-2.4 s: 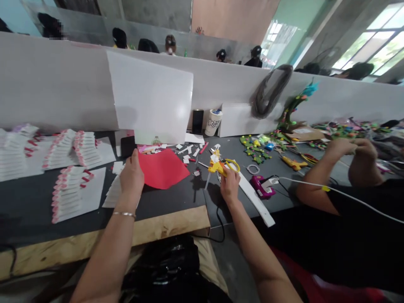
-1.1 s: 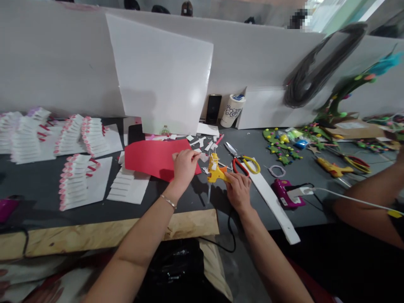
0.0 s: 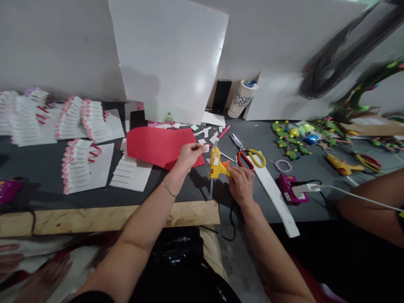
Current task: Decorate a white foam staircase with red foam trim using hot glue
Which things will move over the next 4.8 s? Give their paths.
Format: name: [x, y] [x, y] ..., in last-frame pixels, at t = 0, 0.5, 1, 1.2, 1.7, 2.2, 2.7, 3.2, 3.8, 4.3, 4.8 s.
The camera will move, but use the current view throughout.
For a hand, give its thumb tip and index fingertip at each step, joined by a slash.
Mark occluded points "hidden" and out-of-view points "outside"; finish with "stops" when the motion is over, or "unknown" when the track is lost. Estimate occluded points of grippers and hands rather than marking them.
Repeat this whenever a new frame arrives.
yellow hot glue gun: [217, 167] [219, 164] [216, 165] [216, 164] [216, 165] [215, 166] [214, 167] [212, 173] [212, 173] [211, 174] [224, 165]
left hand: [205, 147]/[205, 150] [215, 161]/[215, 163] [208, 153]/[208, 158] [207, 150]/[206, 155] [212, 155]/[211, 159] [208, 151]/[208, 154] [209, 151]/[208, 156] [203, 147]/[204, 151] [203, 145]/[204, 151] [204, 148]/[204, 151] unknown
right hand: [228, 175]/[225, 168] [228, 174]/[225, 166] [227, 175]/[223, 168] [227, 175]/[223, 168] [228, 177]/[223, 170] [226, 176]/[221, 168] [226, 177]/[221, 170] [226, 182]/[221, 175] [225, 181]/[220, 175] [224, 182]/[219, 176] [233, 177]/[232, 169]

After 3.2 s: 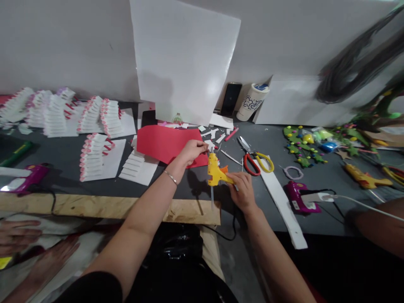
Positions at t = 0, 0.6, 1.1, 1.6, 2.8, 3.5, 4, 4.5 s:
red foam sheet: [169, 144] [169, 144] [169, 144] [169, 144] [169, 144] [169, 144] [175, 149] [191, 174]
yellow hot glue gun: [216, 173] [216, 173] [215, 174] [229, 165] [228, 163] [232, 181] [218, 179] [218, 179]
right hand: [229, 182]/[224, 175] [228, 182]/[224, 175] [227, 183]/[222, 176] [237, 178]/[236, 170] [239, 174]/[236, 168] [244, 192]/[241, 184] outside/[173, 266] unknown

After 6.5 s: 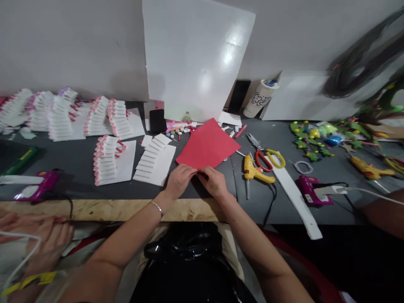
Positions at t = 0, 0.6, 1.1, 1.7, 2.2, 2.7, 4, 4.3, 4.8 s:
left hand: [195, 173]/[198, 171] [196, 174]/[195, 174] [194, 173]/[192, 178] [193, 174]/[193, 176] [193, 173]/[193, 174] [193, 173]/[194, 175] [194, 174]/[195, 174] [195, 175]/[194, 176] [196, 175]/[196, 178]

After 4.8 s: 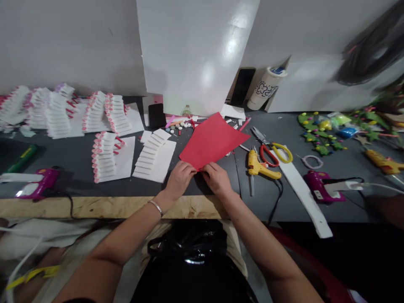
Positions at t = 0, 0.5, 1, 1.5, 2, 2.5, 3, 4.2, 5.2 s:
red foam sheet: [213, 141] [212, 141] [212, 142] [213, 142] [214, 141] [215, 146] [205, 146] [216, 142] [210, 148]
left hand: [196, 171]/[196, 174] [196, 171]/[196, 171] [195, 171]/[194, 174] [194, 172]/[196, 173] [195, 173]/[198, 172] [191, 175]/[198, 173] [190, 164]/[188, 166] [170, 182]/[166, 201] [194, 163]/[192, 166]
right hand: [203, 171]/[200, 174] [203, 170]/[200, 174] [200, 171]/[199, 174] [201, 171]/[199, 175] [200, 171]/[199, 174] [206, 157]/[200, 171] [199, 157]/[200, 172] [209, 152]/[206, 153] [204, 156]/[198, 162]

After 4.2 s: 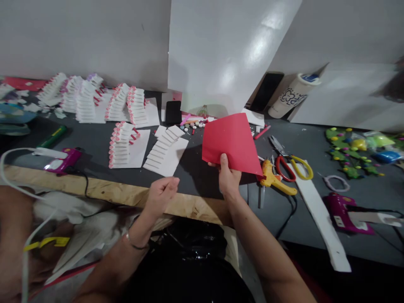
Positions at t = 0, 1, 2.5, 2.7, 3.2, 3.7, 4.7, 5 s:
red foam sheet: [230, 145] [223, 150] [221, 152] [220, 152] [208, 150] [196, 175] [213, 157] [213, 157]
left hand: [178, 178]/[172, 195] [204, 163]/[201, 166] [202, 168]/[200, 167] [202, 167]/[200, 168] [179, 173]/[176, 174] [150, 193]/[148, 195] [166, 172]/[160, 177] [170, 171]/[160, 177]
right hand: [222, 155]/[218, 155] [215, 158]/[208, 163] [214, 160]/[205, 171] [213, 160]/[204, 172] [243, 154]/[223, 154] [233, 151]/[226, 159] [242, 155]/[246, 153] [244, 155]/[246, 154]

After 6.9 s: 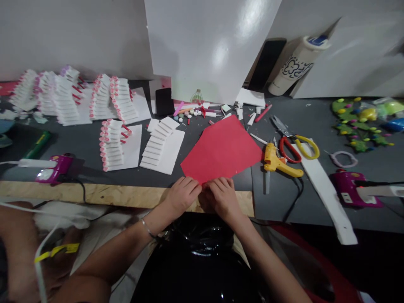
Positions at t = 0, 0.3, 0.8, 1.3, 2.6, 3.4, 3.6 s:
red foam sheet: [221, 151] [220, 152] [220, 152] [220, 151] [212, 150] stops

